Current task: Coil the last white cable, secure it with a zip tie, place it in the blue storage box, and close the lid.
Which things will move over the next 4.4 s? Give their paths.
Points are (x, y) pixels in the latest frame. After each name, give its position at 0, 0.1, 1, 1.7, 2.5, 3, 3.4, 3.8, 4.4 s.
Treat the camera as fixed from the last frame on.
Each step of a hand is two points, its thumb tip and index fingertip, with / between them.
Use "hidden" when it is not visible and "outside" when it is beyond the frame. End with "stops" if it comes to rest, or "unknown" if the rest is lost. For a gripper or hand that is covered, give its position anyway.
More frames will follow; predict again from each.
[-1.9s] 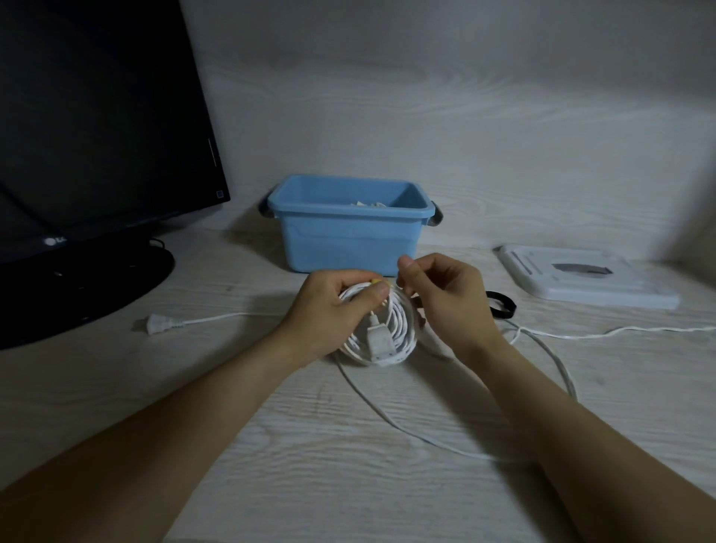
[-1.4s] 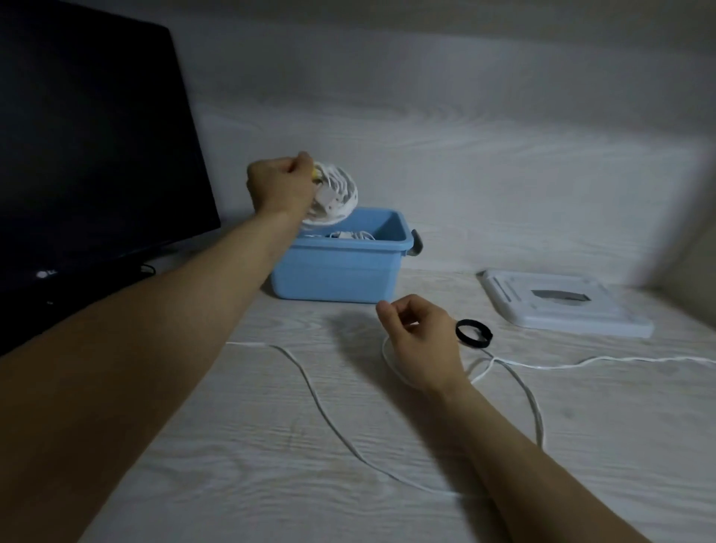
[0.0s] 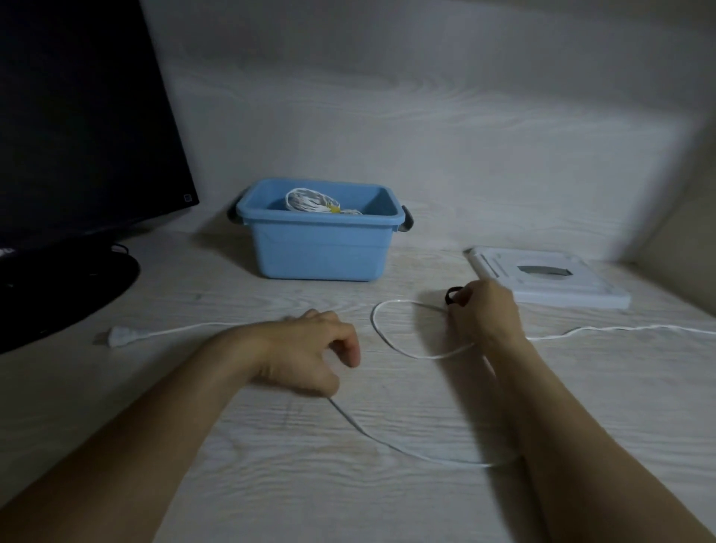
white extension cable: (488, 364) (488, 364) (472, 327) (426, 311) (365, 307) (360, 339) (348, 319) (295, 245) (257, 301)
black cable tie strap: (458, 297) (453, 286) (457, 281) stops
left hand: (339, 389)/(359, 364) (329, 410)/(345, 370) (330, 299)/(311, 323) (299, 255)/(304, 240) (356, 285)/(353, 337) (354, 303)/(362, 326) (349, 309)/(349, 314) (245, 218)/(255, 223) (278, 250)/(277, 224)
right hand: (456, 303)/(458, 303) (458, 298)/(457, 288) (487, 261)/(496, 285) (352, 354)/(329, 350) (343, 305)/(358, 278) (363, 277)/(364, 311) (381, 257)/(373, 284) (368, 291)/(361, 290) (321, 371)/(293, 365)

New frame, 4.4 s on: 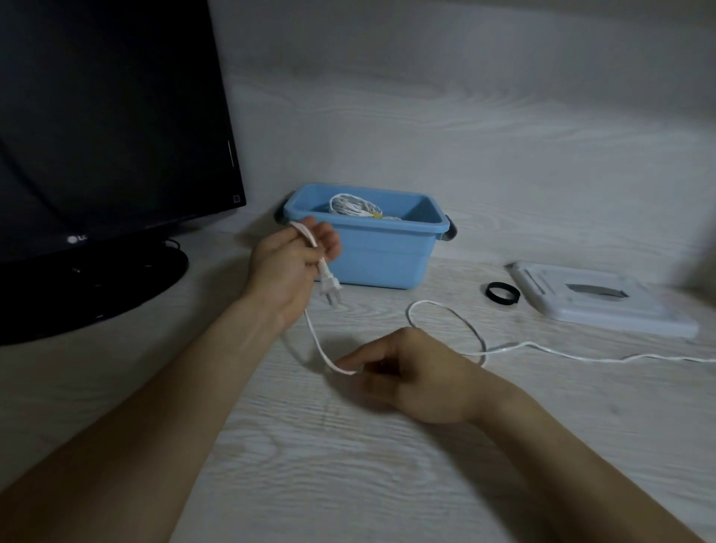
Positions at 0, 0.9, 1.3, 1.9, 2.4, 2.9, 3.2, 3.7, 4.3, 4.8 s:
white extension cable: (315, 293) (372, 312) (395, 304) (307, 274) (334, 278) (374, 295) (373, 294) (302, 279) (341, 284) (378, 309)
left hand: (324, 250)/(325, 225) (376, 272)/(366, 294) (386, 268)/(391, 280) (243, 225)/(251, 241) (334, 256)/(351, 255) (389, 271)/(379, 304) (373, 252)/(354, 275) (258, 241)/(266, 249) (334, 226)/(362, 259) (394, 290)/(376, 314)
right hand: (362, 374)/(334, 365) (403, 283)/(388, 291) (416, 276)/(398, 269) (393, 334)/(380, 329) (370, 340)/(363, 335) (411, 277)/(415, 281) (412, 279)/(390, 291) (384, 306)/(389, 325) (373, 330)/(352, 324) (397, 285)/(400, 294)

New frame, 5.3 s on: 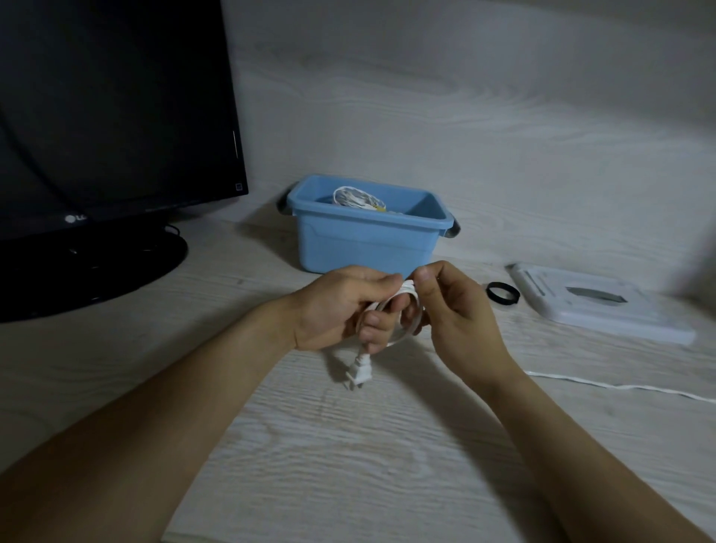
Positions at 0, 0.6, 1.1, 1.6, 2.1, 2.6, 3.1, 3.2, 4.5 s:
white extension cable: (394, 311) (393, 300) (323, 249) (330, 251) (374, 305) (376, 282) (371, 323) (372, 318) (338, 261)
left hand: (407, 280)/(397, 310) (387, 268)/(368, 293) (298, 221)/(288, 236) (336, 227)/(339, 222) (388, 269)/(390, 305) (384, 294)/(390, 292) (379, 309)/(364, 311) (382, 294)/(358, 302) (341, 225)/(361, 239)
right hand: (419, 268)/(407, 289) (411, 269)/(403, 296) (417, 287)/(423, 299) (372, 351)/(348, 342) (386, 308)/(389, 302) (397, 293)/(417, 290) (389, 298)/(419, 297) (392, 292)/(418, 300) (380, 313)/(369, 303)

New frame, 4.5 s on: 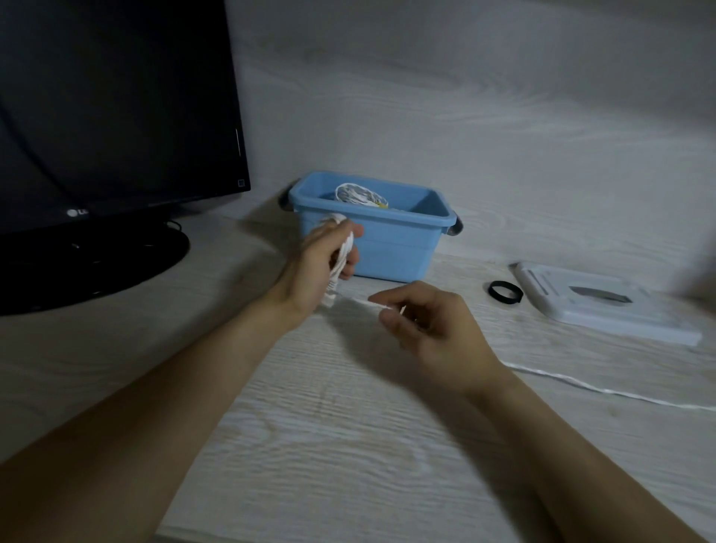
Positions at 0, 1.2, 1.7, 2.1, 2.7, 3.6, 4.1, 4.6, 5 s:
white extension cable: (339, 257) (352, 271) (332, 247) (330, 256) (289, 243) (374, 297) (387, 299) stops
left hand: (342, 221)/(363, 236) (352, 230)/(339, 265) (310, 214)/(294, 237) (303, 204)/(309, 224) (275, 190)/(278, 216) (398, 260)/(391, 300) (387, 263)/(393, 280) (380, 264)/(363, 279) (379, 261)/(367, 278)
right hand: (381, 310)/(370, 300) (413, 273)/(413, 277) (422, 281)/(421, 297) (384, 309)/(381, 331) (368, 342)/(361, 352) (419, 265)/(408, 279) (414, 272)/(391, 282) (388, 297)/(388, 290) (393, 304)/(375, 278)

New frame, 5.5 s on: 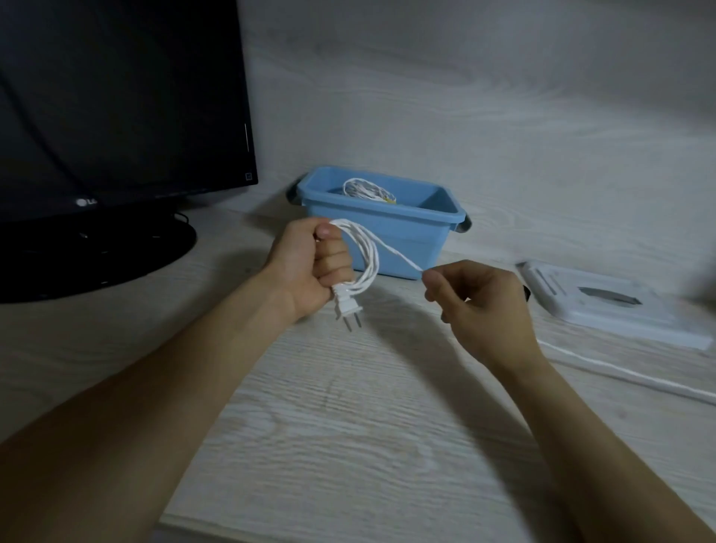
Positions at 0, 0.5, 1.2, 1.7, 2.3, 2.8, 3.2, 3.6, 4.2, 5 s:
white extension cable: (352, 257) (312, 245) (390, 294) (392, 307) (377, 279) (328, 253) (323, 242) (313, 268) (373, 300) (334, 242)
left hand: (335, 228)/(321, 235) (284, 194)/(302, 218) (408, 249)/(414, 286) (407, 262)/(391, 299) (365, 238)/(350, 253) (306, 209)/(314, 219) (309, 207)/(325, 218) (293, 194)/(304, 215) (390, 253)/(366, 285) (313, 190)/(338, 212)
right hand: (429, 272)/(426, 282) (387, 335)/(359, 307) (410, 270)/(421, 270) (431, 262)/(438, 295) (440, 269)/(459, 293) (397, 316)/(384, 312) (380, 319)/(375, 330) (354, 355)/(347, 363) (416, 271)/(420, 292) (366, 325)/(367, 343)

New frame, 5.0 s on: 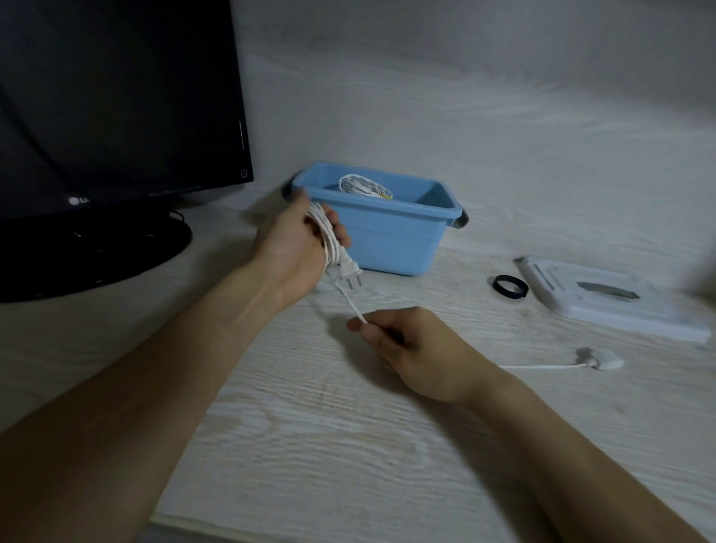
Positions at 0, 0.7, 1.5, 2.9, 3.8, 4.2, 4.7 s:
white extension cable: (329, 238) (379, 309) (340, 242) (380, 284) (376, 280) (366, 266) (387, 272)
black cable tie strap: (510, 287) (510, 287) (510, 287) hidden (430, 255) (411, 277) (438, 297)
left hand: (308, 186)/(333, 208) (410, 257)/(386, 318) (328, 198)/(326, 205) (382, 235)/(368, 270) (366, 241)/(354, 271) (346, 219)/(347, 266) (424, 286)/(434, 288)
right hand: (362, 321)/(363, 340) (372, 304)/(393, 316) (413, 308)/(389, 304) (471, 276)/(465, 265) (433, 260)/(426, 263) (418, 298)/(408, 298) (429, 267)/(418, 298)

